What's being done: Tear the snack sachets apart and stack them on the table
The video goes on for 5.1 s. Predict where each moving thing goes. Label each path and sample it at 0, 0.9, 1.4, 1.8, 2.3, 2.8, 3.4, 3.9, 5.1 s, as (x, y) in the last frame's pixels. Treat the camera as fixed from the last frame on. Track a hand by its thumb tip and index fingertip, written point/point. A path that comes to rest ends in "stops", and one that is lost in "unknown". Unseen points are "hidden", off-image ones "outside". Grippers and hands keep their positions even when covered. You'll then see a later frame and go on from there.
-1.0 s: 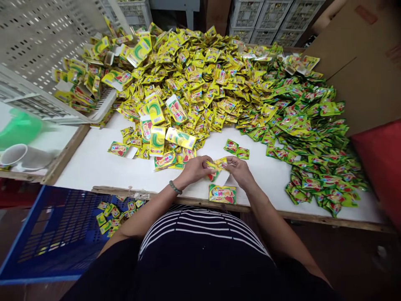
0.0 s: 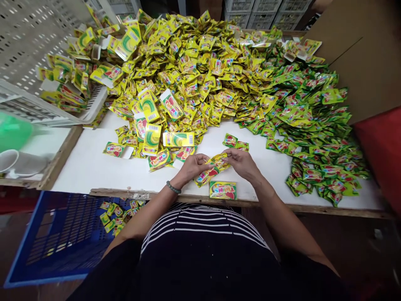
green snack sachet: (242, 146) (240, 156) (236, 160) (215, 160) (210, 160) (211, 162) (212, 164) (211, 161) hidden
left hand: (216, 168)/(209, 164) (214, 165)/(209, 159) (213, 166)/(210, 160) (213, 168)/(212, 162) (214, 169)/(212, 161) (210, 175)/(211, 164) (210, 177)/(214, 166) (216, 173)/(214, 163) (212, 163)/(203, 150)
right hand: (221, 159)/(220, 157) (238, 157)/(241, 151) (232, 159)/(240, 158) (214, 162)/(218, 160) (214, 158)/(216, 161) (214, 168)/(217, 162) (218, 166)/(217, 165) (215, 164)/(215, 160) (211, 162)/(215, 153)

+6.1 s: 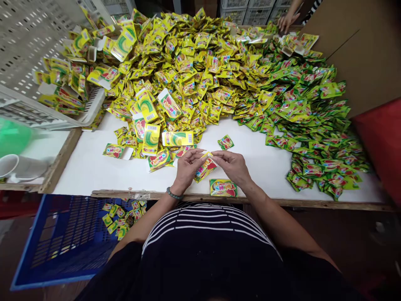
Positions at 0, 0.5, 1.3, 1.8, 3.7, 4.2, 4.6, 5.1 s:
yellow-green snack carton: (205, 167) (207, 168) (215, 165) (222, 172) stops
yellow-green snack carton: (184, 151) (184, 151) (184, 151) (184, 151) (213, 152) (212, 149) (211, 155) (210, 158)
yellow snack sachet: hidden hidden hidden (219, 111) hidden hidden (232, 136) (218, 148)
left hand: (209, 158)/(204, 152) (211, 160)/(208, 154) (220, 155)/(218, 153) (223, 163)/(223, 160) (211, 159)/(214, 149) (209, 157)/(208, 146) (214, 154)/(208, 149) (216, 154)/(209, 151)
right hand: (212, 157)/(210, 155) (215, 157)/(212, 156) (229, 148)/(222, 151) (223, 117)/(215, 116) unknown

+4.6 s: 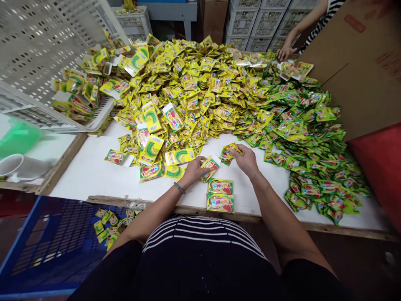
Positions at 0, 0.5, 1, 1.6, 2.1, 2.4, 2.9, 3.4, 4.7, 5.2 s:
yellow-green snack carton: (209, 168) (208, 172) (204, 168) (202, 172) (202, 172) (204, 167) (204, 170) (204, 173) (225, 182) (222, 185)
green snack sachet: (226, 158) (226, 158) (226, 156) (210, 160) hidden hidden hidden hidden hidden hidden
yellow snack sachet: (231, 150) (216, 161) (212, 158) hidden hidden hidden hidden hidden hidden hidden
green snack sachet: hidden hidden hidden hidden hidden hidden hidden hidden (273, 147) (232, 155)
left hand: (213, 167)/(207, 161) (213, 168)/(208, 164) (208, 166)/(203, 160) (207, 169)/(205, 161) (208, 169)/(206, 161) (207, 161)/(201, 154) (207, 164)/(204, 156) (207, 164)/(202, 158) (230, 188)/(232, 179) (192, 162)/(191, 145)
right hand: (228, 149)/(230, 151) (215, 162)/(217, 161) (222, 154)/(228, 154) (209, 163)/(209, 157) (208, 162)/(207, 153) (213, 153)/(214, 150) (210, 163)/(209, 156) (209, 163)/(208, 162) (264, 150)/(269, 145) (238, 151)/(237, 149)

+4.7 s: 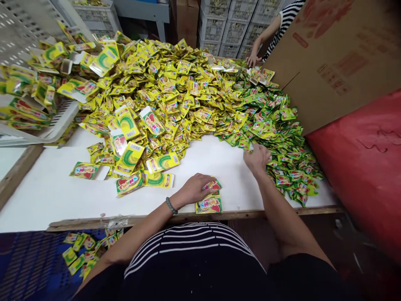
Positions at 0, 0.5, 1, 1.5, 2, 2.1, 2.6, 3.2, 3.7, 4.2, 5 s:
yellow-green snack carton: (163, 162) (164, 165) (178, 168) (187, 176) (182, 179) (178, 178) (172, 170) (176, 170) (180, 169) (179, 173) (179, 175)
green snack sachet: (249, 148) (215, 159) (209, 160) (200, 162) (192, 164) (190, 163) (178, 159) (181, 158) (185, 158) (185, 161) hidden
green snack sachet: hidden (222, 154) (220, 157) (217, 161) (213, 167) stops
yellow snack sachet: hidden hidden hidden hidden hidden hidden (182, 144) (202, 157) (203, 154) (206, 158) (186, 162)
left hand: (216, 192)/(217, 182) (176, 170)/(174, 152) (181, 172)/(180, 162) (192, 176)/(187, 171) (187, 176)/(184, 170) (185, 174)/(182, 169) (175, 163)/(170, 162) (180, 165)/(175, 162) (183, 166)/(178, 163) (184, 168)/(180, 165) (184, 170)/(182, 163)
right hand: (242, 151)/(246, 146) (220, 154)/(219, 152) unknown

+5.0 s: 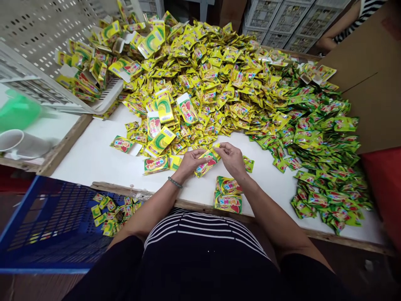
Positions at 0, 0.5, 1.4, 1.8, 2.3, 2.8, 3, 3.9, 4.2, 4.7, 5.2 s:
yellow-green snack carton: (206, 163) (206, 164) (206, 159) (203, 163) (206, 163) (206, 166) (231, 185) (228, 201) stops
yellow-green snack carton: (176, 162) (176, 162) (176, 162) (176, 162) (176, 162) (176, 162) (176, 162) (176, 162) (176, 162) (186, 163) (201, 161)
green snack sachet: (248, 165) (248, 165) (248, 165) (248, 165) (248, 165) (248, 165) (248, 165) (248, 165) (249, 163) (210, 152) (214, 151)
left hand: (213, 159)/(210, 152) (213, 160)/(209, 153) (210, 154)/(207, 145) (208, 155)/(200, 146) (210, 156)/(203, 149) (212, 157)/(205, 151) (237, 178)/(232, 169) (239, 185)/(236, 174) (234, 184)/(236, 169) (185, 169)/(188, 161) (205, 157)/(202, 153)
right hand: (215, 147)/(216, 149) (216, 152)/(218, 150) (210, 157)/(209, 156) (209, 156)/(208, 151) (212, 152)/(212, 152) (215, 158)/(209, 159) (248, 148)/(241, 151) (259, 162)/(255, 161) (244, 162)/(247, 158) (205, 151)/(206, 151) unknown

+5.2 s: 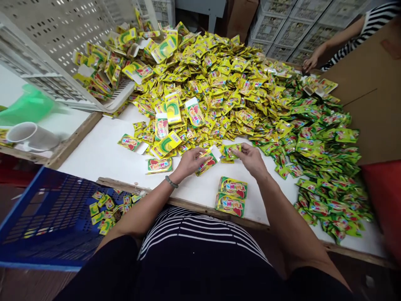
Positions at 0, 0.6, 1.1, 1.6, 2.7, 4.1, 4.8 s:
left hand: (211, 158)/(207, 155) (218, 158)/(213, 155) (211, 155)/(205, 153) (215, 156)/(209, 155) (216, 159)/(213, 153) (213, 154)/(205, 146) (210, 151)/(205, 146)

